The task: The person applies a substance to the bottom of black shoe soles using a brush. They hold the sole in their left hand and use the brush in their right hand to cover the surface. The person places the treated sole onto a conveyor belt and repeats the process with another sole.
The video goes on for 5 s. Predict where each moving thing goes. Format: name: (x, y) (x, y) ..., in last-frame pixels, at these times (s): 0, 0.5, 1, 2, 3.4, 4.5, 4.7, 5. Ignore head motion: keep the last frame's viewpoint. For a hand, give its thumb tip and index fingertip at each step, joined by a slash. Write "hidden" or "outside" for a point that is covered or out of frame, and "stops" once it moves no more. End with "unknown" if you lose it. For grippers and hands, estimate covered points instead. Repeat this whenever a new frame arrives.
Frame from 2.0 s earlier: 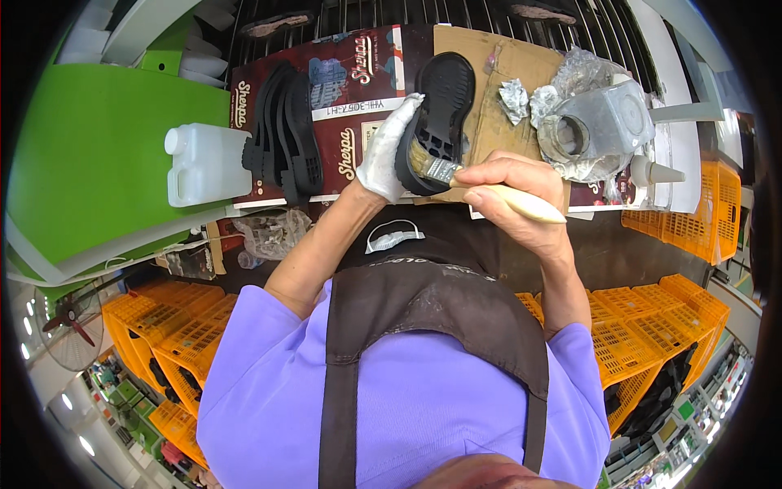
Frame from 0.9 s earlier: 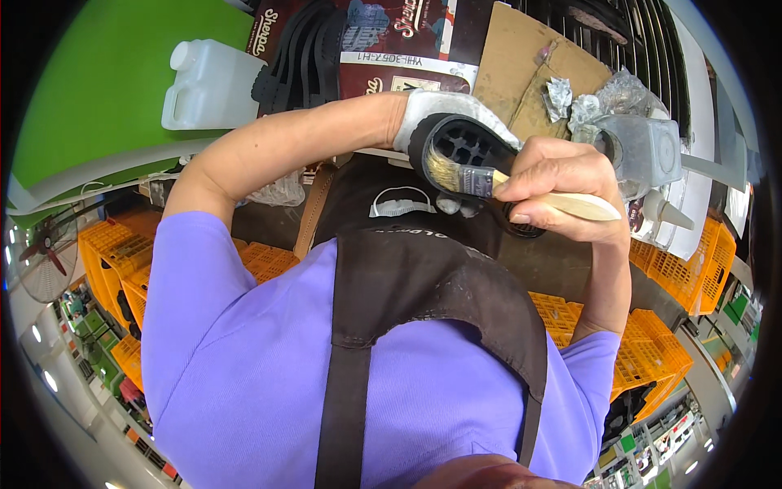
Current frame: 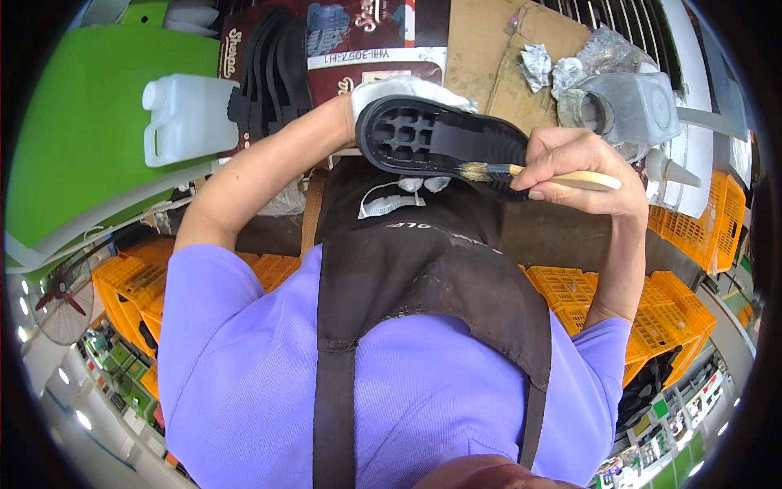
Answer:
wooden-handled brush: (538, 176) (538, 162) (563, 126) (515, 150) (489, 132) (439, 174) (487, 155) (526, 77)
black shoe sole: (450, 144) (461, 107) (459, 122) (463, 99) (437, 77) (434, 76) (435, 74) (444, 80)
left hand: (443, 97)/(471, 124) (425, 52)/(482, 100) (420, 72)/(470, 93) (421, 80)/(465, 95) (400, 67)/(445, 78) (391, 51)/(449, 70) (380, 50)/(441, 67) (402, 64)/(455, 80)
right hand: (539, 196)/(522, 183) (535, 193)/(527, 171) (549, 139)/(547, 118) (501, 157)/(500, 138) (471, 134)/(477, 117) (457, 206)/(430, 185) (480, 172)/(465, 159) (513, 74)/(511, 64)

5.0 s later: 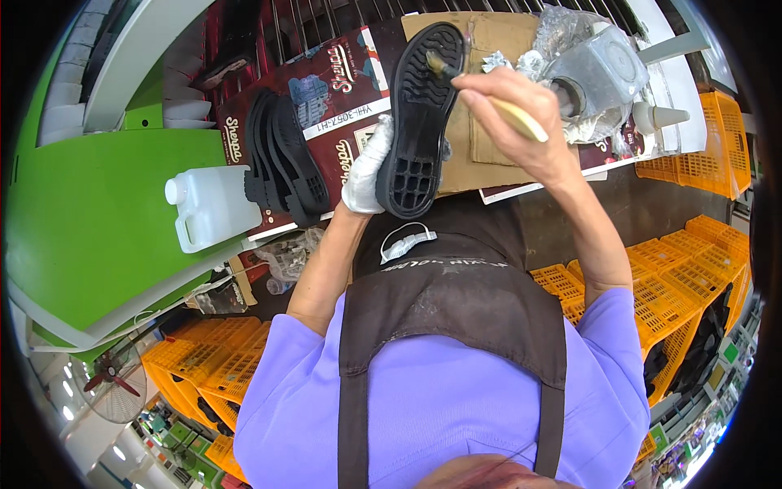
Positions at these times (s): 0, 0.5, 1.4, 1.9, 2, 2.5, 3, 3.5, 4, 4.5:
wooden-handled brush: (484, 94) (449, 171) (514, 178) (516, 168) (517, 167) (509, 112) (526, 95) (523, 103) (506, 137) (547, 154)
black shoe sole: (420, 120) (398, 104) (407, 105) (410, 112) (412, 113) (422, 142) (416, 157) (429, 153) (424, 147) (388, 118)
left hand: (380, 118)/(430, 117) (353, 129)/(402, 110) (426, 160)/(393, 94) (431, 166)/(387, 92) (430, 166)/(390, 95) (391, 160)/(419, 119) (354, 144)/(411, 133) (421, 195)/(423, 132) (421, 198)/(414, 126) (342, 150)/(411, 126)
right hand: (472, 96)/(467, 88) (434, 173)/(432, 162) (508, 182)/(500, 168) (507, 170)/(500, 156) (509, 166)/(500, 154) (502, 128)/(493, 113) (518, 102)/(508, 85) (499, 89)/(497, 91) (480, 125)/(480, 139) (574, 126)/(544, 143)

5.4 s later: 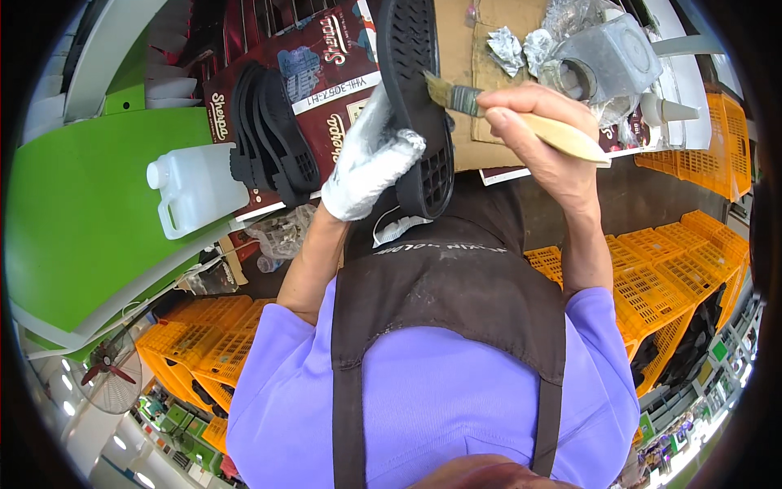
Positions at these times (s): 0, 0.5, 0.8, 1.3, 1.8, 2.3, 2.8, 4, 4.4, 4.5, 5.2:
wooden-handled brush: (513, 117) (511, 160) (518, 140) (518, 109) (517, 159) (543, 138) (587, 122) (473, 119) (518, 136) (514, 130) (615, 121)
black shoe sole: (415, 104) (370, 83) (320, 102) (397, 222) (414, 189) (355, 113) outside hidden hidden hidden hidden
left hand: (415, 144)/(401, 77) (403, 123)/(379, 69) (414, 158)/(414, 114) (404, 146)/(417, 107) (403, 129)/(415, 113) (385, 96)/(391, 62) outside unknown
right hand: (490, 115)/(487, 104) (490, 160)/(488, 152) (490, 134)/(494, 137) (487, 89)/(492, 113) (481, 145)/(483, 164) (565, 99)/(539, 119) (612, 105)/(596, 117) (468, 113)/(449, 111) (519, 129)/(505, 125) (525, 125)/(511, 120) (605, 109)/(601, 103)

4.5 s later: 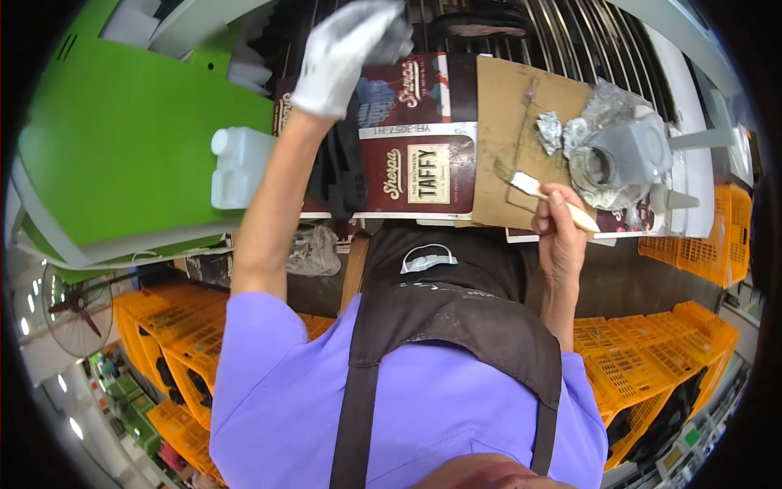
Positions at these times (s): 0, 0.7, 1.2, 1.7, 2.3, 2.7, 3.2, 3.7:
wooden-handled brush: (546, 197) (624, 201) (612, 173) (630, 196) (630, 197) (651, 196) (616, 173) (595, 164)
black shoe sole: (349, 159) (360, 140) (373, 121) (482, 123) (489, 113) (495, 117) (502, 132) (506, 138)
left hand: (385, 17)/(399, 15) (353, 159)/(340, 163) (375, 138)/(382, 118) (449, 123)/(491, 118) (522, 151)/(510, 95) (543, 158)/(545, 128) (550, 168)/(553, 113) (554, 165)/(556, 121)
right hand: (556, 194)/(545, 188) (619, 191)/(616, 185) (604, 162)/(606, 168) (629, 182)/(623, 189) (628, 206)/(626, 199) (667, 209)/(654, 187) (605, 197)/(615, 159) (570, 179)/(594, 147)

